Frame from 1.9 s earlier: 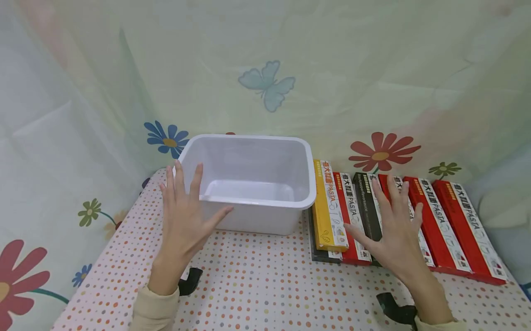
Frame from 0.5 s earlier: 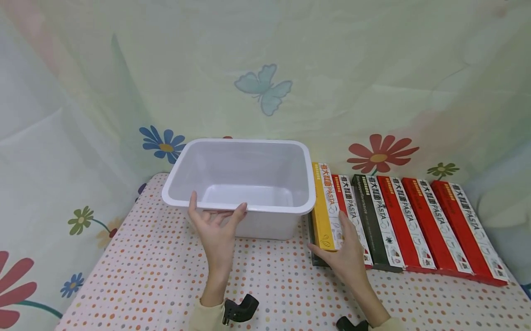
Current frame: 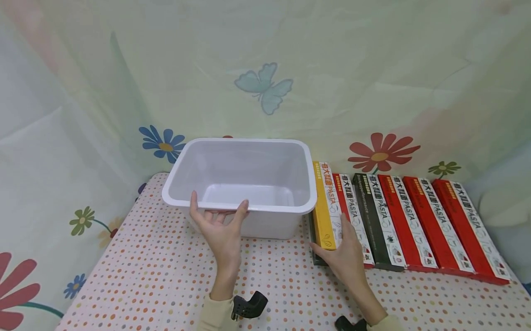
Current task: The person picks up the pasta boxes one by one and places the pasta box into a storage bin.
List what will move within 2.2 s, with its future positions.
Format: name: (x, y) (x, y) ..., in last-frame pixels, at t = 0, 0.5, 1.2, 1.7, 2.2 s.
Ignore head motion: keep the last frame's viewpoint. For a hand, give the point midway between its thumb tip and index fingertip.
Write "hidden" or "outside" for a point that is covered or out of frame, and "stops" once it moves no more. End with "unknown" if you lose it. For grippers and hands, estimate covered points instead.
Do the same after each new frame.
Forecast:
yellow pasta box: (328, 204) (329, 206) (353, 214) (337, 169) (260, 178)
right hand: (339, 228) (346, 230) (379, 242) (379, 198) (305, 178)

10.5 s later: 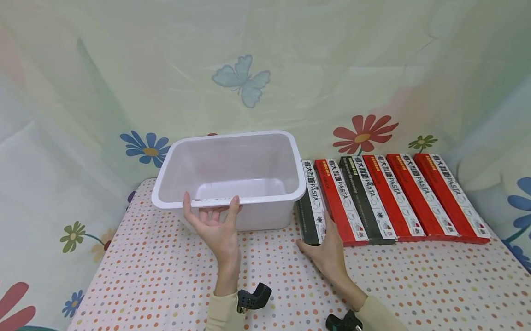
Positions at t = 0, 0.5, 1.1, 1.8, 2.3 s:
black pasta box: (311, 202) (312, 206) (336, 212) (332, 162) (277, 152)
right hand: (324, 226) (328, 228) (359, 235) (370, 186) (318, 156)

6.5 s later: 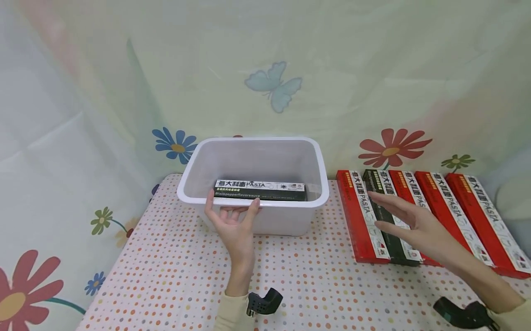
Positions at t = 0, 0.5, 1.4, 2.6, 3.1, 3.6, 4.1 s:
right hand: (386, 207) (387, 226) (377, 229) (375, 239) (373, 238) (372, 238) (378, 240)

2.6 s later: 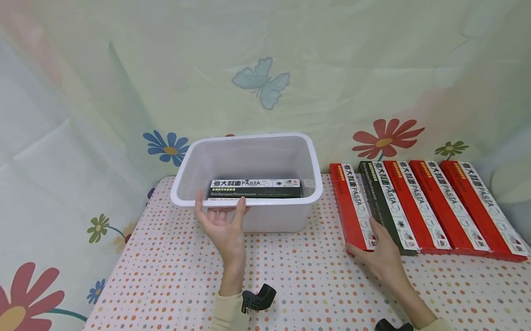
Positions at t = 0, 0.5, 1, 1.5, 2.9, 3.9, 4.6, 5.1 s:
red pasta box: (352, 206) (352, 205) (351, 205) (349, 207) (341, 154) (255, 183) (250, 186) (250, 187)
right hand: (372, 231) (370, 230) (369, 231) (375, 232) (390, 174) (292, 178) (284, 183) (284, 185)

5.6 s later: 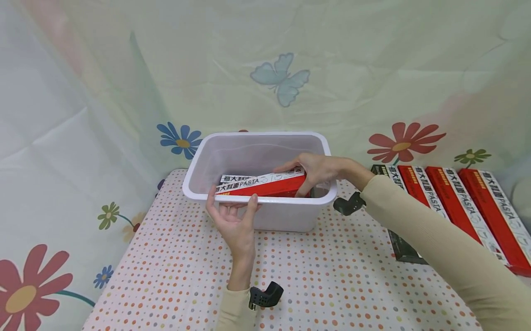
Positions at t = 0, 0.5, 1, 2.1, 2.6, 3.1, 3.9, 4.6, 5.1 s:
black pasta box: (405, 246) (405, 246) (405, 246) (405, 246) (419, 214) (416, 214) (414, 213) (411, 212) (410, 211)
right hand: (297, 185) (295, 183) (318, 169) (430, 223) (433, 227) (426, 229) (422, 235) (419, 238) (415, 236)

